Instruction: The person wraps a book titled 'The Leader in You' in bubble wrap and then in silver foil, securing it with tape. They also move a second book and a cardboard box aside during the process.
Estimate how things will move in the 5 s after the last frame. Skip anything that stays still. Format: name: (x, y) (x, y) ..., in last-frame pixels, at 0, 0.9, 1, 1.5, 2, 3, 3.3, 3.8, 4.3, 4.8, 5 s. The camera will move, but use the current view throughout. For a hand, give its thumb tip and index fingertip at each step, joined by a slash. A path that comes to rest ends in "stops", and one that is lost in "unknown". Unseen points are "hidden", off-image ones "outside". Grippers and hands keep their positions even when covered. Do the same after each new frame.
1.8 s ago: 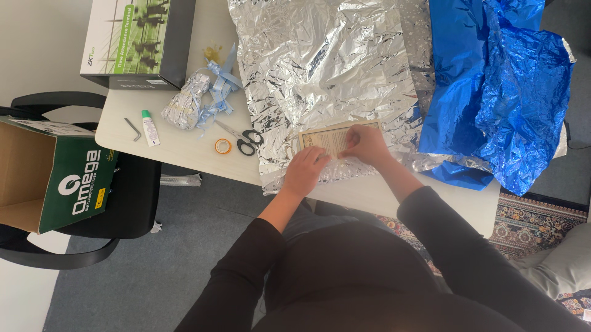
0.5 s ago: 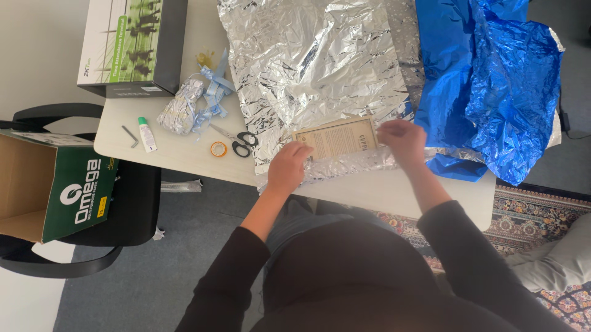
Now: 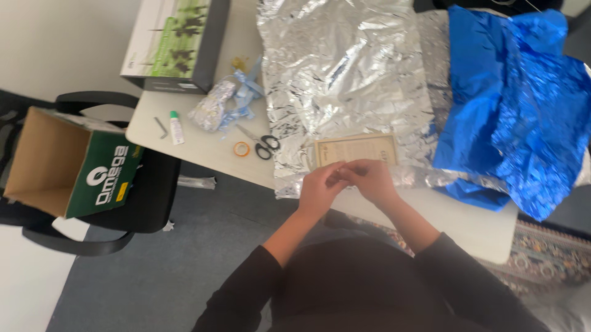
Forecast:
orange tape roll: (241, 149) (242, 146) (243, 146) (243, 144) (252, 152) (298, 223) (287, 220) (270, 180) (266, 174) (278, 174) (284, 174)
black-handled scissors: (260, 143) (261, 144) (262, 143) (263, 142) (263, 142) (263, 142) (263, 142) (263, 142) (271, 144) (334, 146) (335, 148)
left hand: (347, 181)/(343, 161) (253, 158)/(245, 149) (256, 157)/(247, 148) (253, 153)/(250, 150) (261, 165)/(256, 160) (295, 230)/(318, 208) (282, 227)/(304, 200) (274, 189)/(272, 158) (271, 184)/(268, 154) (278, 182)/(276, 147) (284, 182)/(282, 143)
right hand: (345, 174)/(343, 168) (267, 143)/(263, 139) (268, 145)/(263, 141) (256, 153)/(258, 141) (271, 157)/(270, 152) (325, 193)/(321, 192) (314, 167)/(306, 165) (288, 153)/(286, 146) (282, 151)/(286, 144) (338, 156)/(345, 151) (340, 161)/(347, 155)

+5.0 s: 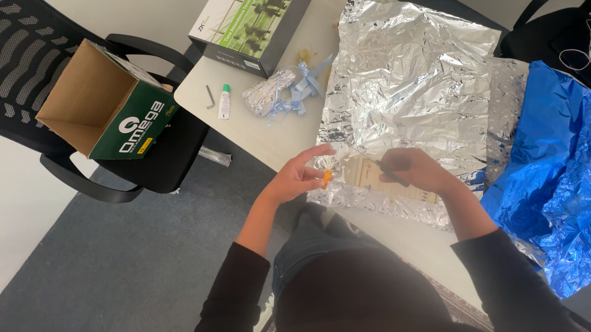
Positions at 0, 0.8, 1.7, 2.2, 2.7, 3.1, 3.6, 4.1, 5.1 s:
orange tape roll: (327, 178) (321, 182) (320, 182) (313, 177) (289, 160) (278, 147) (265, 148) stops
black-handled scissors: (380, 165) (377, 172) (361, 175) (351, 171) (323, 151) (298, 143) (289, 142) stops
left hand: (320, 184)/(327, 145) (315, 190)/(327, 165) (313, 192)/(322, 159) (306, 187)/(314, 153) (284, 165)/(281, 131) (271, 152)/(272, 121) (324, 173)/(330, 161) (399, 206)/(406, 201) (429, 212)/(431, 210)
right hand: (380, 178)/(388, 174) (381, 185)/(384, 180) (367, 185)/(370, 181) (355, 175)/(362, 176) (325, 158)/(334, 150) (300, 149)/(305, 144) (343, 166)/(340, 152) (432, 193)/(430, 189) (438, 233)/(438, 226)

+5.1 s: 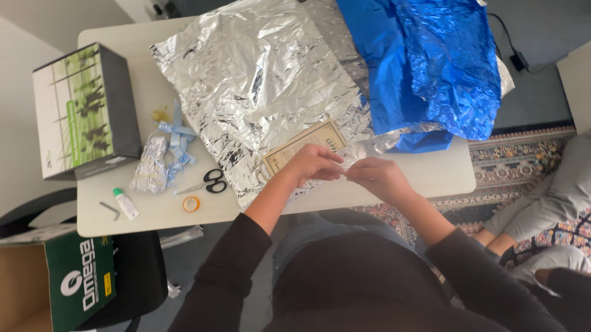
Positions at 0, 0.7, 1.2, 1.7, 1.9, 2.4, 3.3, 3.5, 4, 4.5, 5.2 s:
silver foil sheet: (261, 94) (261, 94) (261, 94) (261, 94) (261, 94) (261, 94) (261, 94) (261, 94) (261, 94) (261, 94) (280, 103)
left hand: (337, 167)/(340, 162) (341, 148)/(342, 146) (344, 151)/(344, 147) (344, 150)/(340, 142) (344, 152)/(338, 141) (340, 151)/(328, 136) (331, 149)/(330, 144) (335, 178)/(333, 155) (323, 193)/(317, 164) (307, 203)/(295, 172) (321, 216)/(308, 186)
right hand: (352, 178)/(348, 173) (350, 157)/(349, 155) (351, 157)/(351, 159) (352, 158)/(354, 156) (350, 158)/(355, 158) (348, 161)/(360, 164) (346, 159)/(359, 163) (345, 158)/(358, 163) (350, 160)/(354, 157) (398, 148)/(394, 144) (357, 183)/(334, 167)

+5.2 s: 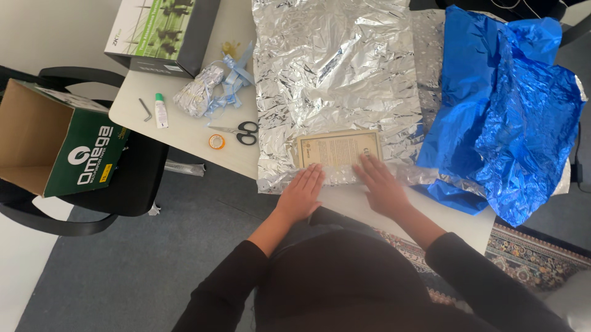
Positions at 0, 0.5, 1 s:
left hand: (319, 204)/(322, 171) (338, 151)/(319, 132) (327, 141)/(319, 142)
right hand: (368, 193)/(355, 167) (358, 191)/(338, 136) (359, 188)/(345, 136)

